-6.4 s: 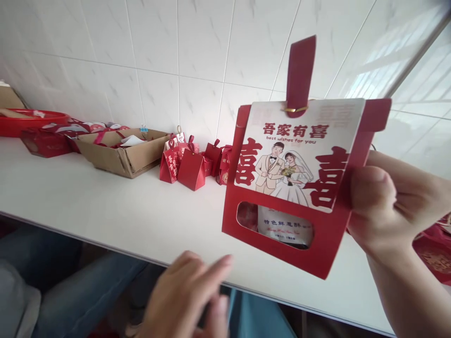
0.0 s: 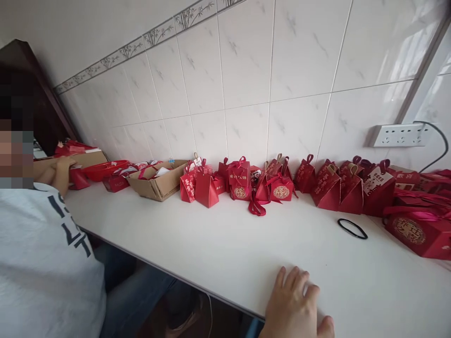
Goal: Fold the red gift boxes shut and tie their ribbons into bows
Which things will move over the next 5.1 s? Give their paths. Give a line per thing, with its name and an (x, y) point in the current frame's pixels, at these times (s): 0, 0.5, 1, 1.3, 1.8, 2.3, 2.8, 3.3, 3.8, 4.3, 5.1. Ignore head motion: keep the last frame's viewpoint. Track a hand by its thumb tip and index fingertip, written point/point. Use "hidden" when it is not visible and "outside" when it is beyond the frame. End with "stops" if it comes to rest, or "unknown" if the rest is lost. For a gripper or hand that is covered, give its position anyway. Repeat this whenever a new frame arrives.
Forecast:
plain red gift box with window: (206, 190) (206, 190) (206, 192) (207, 194) (228, 194) (294, 220) (294, 215) (295, 214) (297, 217) (297, 217) (298, 221)
left hand: (332, 324)/(320, 290) (237, 225)/(242, 216) (209, 209)/(208, 201) (207, 199)/(196, 192) (219, 194)/(219, 191) (264, 202)/(274, 200) (295, 211)/(292, 211) (292, 210)/(288, 218) (293, 209)/(291, 219) (293, 208)/(292, 218) (291, 217)/(292, 219)

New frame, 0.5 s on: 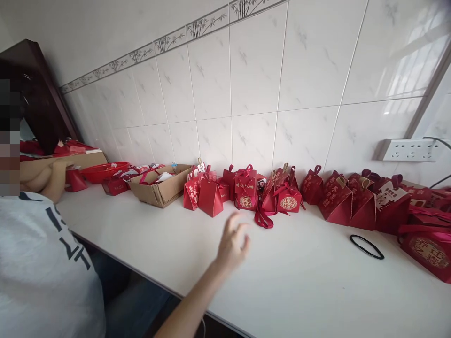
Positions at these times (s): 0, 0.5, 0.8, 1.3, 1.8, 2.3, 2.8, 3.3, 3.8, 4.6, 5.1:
plain red gift box with window: (210, 198) (210, 200) (212, 202) (235, 204) (313, 238) (316, 235) (318, 235) (320, 238) (320, 237) (320, 242) (320, 243)
left hand: (245, 238)/(249, 228) (213, 218)/(211, 209) (212, 208)/(199, 200) (225, 204)/(225, 201) (275, 216)/(285, 213) (312, 229)/(307, 227) (308, 227)/(304, 236) (309, 226)/(307, 236) (308, 225)/(308, 236) (307, 234)/(307, 236) (306, 232)/(307, 235)

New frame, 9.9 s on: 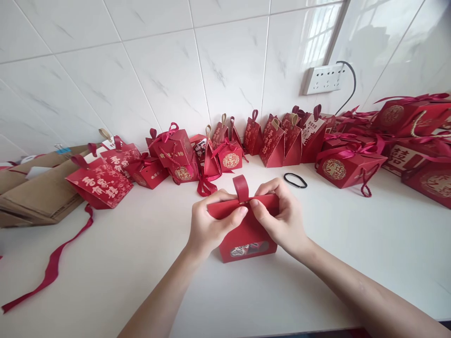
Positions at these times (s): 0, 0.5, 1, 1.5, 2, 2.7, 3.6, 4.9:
plain red gift box with window: (246, 229) (246, 230) (246, 229) (247, 230) (246, 230) (246, 231) (260, 192) (252, 165)
left hand: (246, 205)/(245, 206) (242, 202)/(246, 205) (242, 202)/(243, 209) (242, 203)/(244, 209) (242, 203)/(244, 209) (244, 203)/(242, 212) (228, 191)/(225, 179) (226, 198)/(234, 182)
right hand: (253, 198)/(261, 203) (255, 199)/(261, 203) (252, 200)/(263, 204) (253, 199)/(262, 204) (253, 200)/(263, 205) (253, 199)/(262, 205) (281, 162)/(285, 171) (254, 188)/(248, 175)

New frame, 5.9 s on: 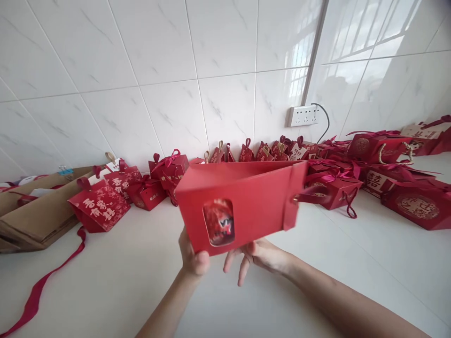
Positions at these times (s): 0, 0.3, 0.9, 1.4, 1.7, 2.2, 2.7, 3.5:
plain red gift box with window: (241, 206) (252, 205) (254, 204) (250, 198) (245, 202) (256, 200) stops
left hand: (212, 234)/(210, 206) (217, 229)/(223, 213) (222, 243)/(233, 227) (226, 210)/(238, 219) (230, 213)/(250, 226) (238, 248)/(256, 245) (242, 258)/(259, 269) (242, 261)/(260, 264)
right hand: (248, 244)/(216, 228) (242, 235)/(218, 230) (246, 235)/(234, 250) (244, 206)/(236, 235) (246, 204)/(254, 239) (257, 228)/(247, 242) (260, 239)/(250, 256) (260, 240)/(248, 254)

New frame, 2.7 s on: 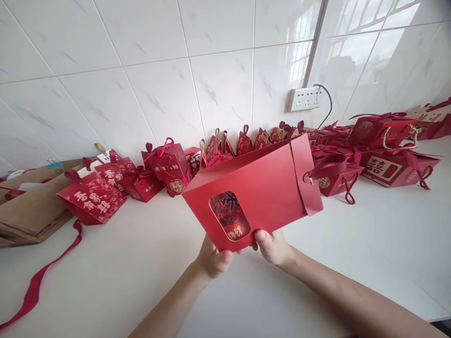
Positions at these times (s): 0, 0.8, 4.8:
plain red gift box with window: (254, 192) (254, 192) (234, 192)
left hand: (238, 252)/(257, 260) (238, 255)/(258, 255) (257, 245)/(253, 243)
right hand: (257, 231)/(247, 247) (257, 232)/(245, 246) (256, 207)/(232, 214)

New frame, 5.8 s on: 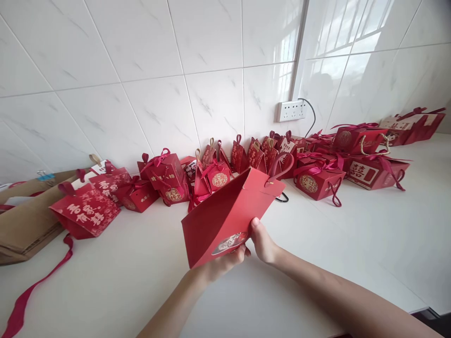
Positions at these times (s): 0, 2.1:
plain red gift box with window: (229, 216) outside
left hand: (246, 247)/(246, 249) outside
right hand: (252, 218)/(226, 235) outside/(318, 304)

